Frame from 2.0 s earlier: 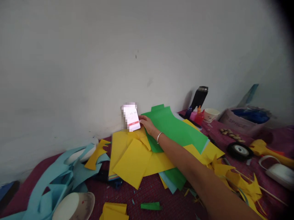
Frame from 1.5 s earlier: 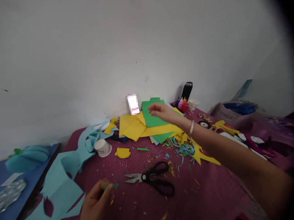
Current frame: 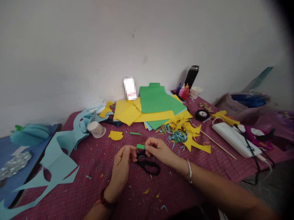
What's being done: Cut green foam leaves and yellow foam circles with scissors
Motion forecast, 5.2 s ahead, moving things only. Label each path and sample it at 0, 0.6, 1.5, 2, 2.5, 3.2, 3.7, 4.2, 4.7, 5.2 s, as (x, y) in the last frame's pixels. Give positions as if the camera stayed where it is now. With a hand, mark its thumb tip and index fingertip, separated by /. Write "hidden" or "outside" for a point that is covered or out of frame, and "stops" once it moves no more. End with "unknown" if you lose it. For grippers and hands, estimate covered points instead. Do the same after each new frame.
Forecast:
black-handled scissors: (143, 163) (143, 163) (143, 163) (143, 163) (143, 163) (143, 163) (136, 159) (142, 149) (126, 164) (126, 162)
small green foam piece: (141, 147) (140, 150) (136, 149) (138, 150) (139, 151) (142, 153) (120, 143) (110, 145) (109, 151) (107, 152)
left hand: (130, 147)/(136, 150) (139, 152)/(138, 155) (137, 151)/(136, 153) unknown

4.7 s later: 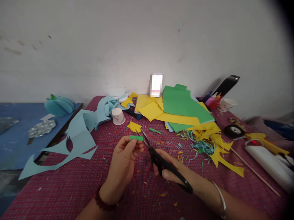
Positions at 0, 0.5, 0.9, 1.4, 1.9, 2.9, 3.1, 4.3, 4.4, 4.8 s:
left hand: (138, 139)/(134, 140) (138, 141)/(133, 144) (137, 141)/(133, 143) (141, 141)/(139, 144) stops
right hand: (161, 175)/(150, 155) (158, 173)/(147, 152) (159, 172)/(148, 155) (157, 172)/(148, 153) stops

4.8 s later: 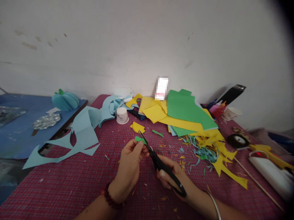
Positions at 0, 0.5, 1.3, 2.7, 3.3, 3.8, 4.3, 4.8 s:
black-handled scissors: (156, 159) (157, 159) (158, 160) (158, 160) (158, 160) (159, 158) (164, 148) (158, 159)
small green foam piece: (140, 140) (141, 140) (141, 141) (145, 148) (145, 148) (145, 148) (145, 144) (143, 144)
left hand: (146, 141)/(143, 146) (146, 142)/(144, 146) (145, 144)/(143, 147) (146, 146)/(144, 154) (147, 146)/(144, 154) (147, 146)/(145, 153) (147, 145)/(145, 149) (146, 144)/(143, 151)
right hand: (159, 173)/(151, 156) (161, 173)/(152, 158) (163, 174)/(153, 159) (164, 173)/(153, 159) (163, 173)/(153, 161) (162, 170)/(154, 158) (172, 158)/(165, 142) (168, 176)/(155, 161)

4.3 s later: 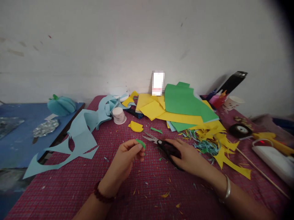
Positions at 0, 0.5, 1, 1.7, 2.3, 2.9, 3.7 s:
black-handled scissors: (163, 145) (156, 158) stops
right hand: (172, 155)/(164, 139) (166, 176)/(153, 160) (163, 173)/(152, 157) (163, 173)/(152, 162) (162, 173)/(152, 161) (164, 172)/(153, 160) (165, 174)/(153, 161)

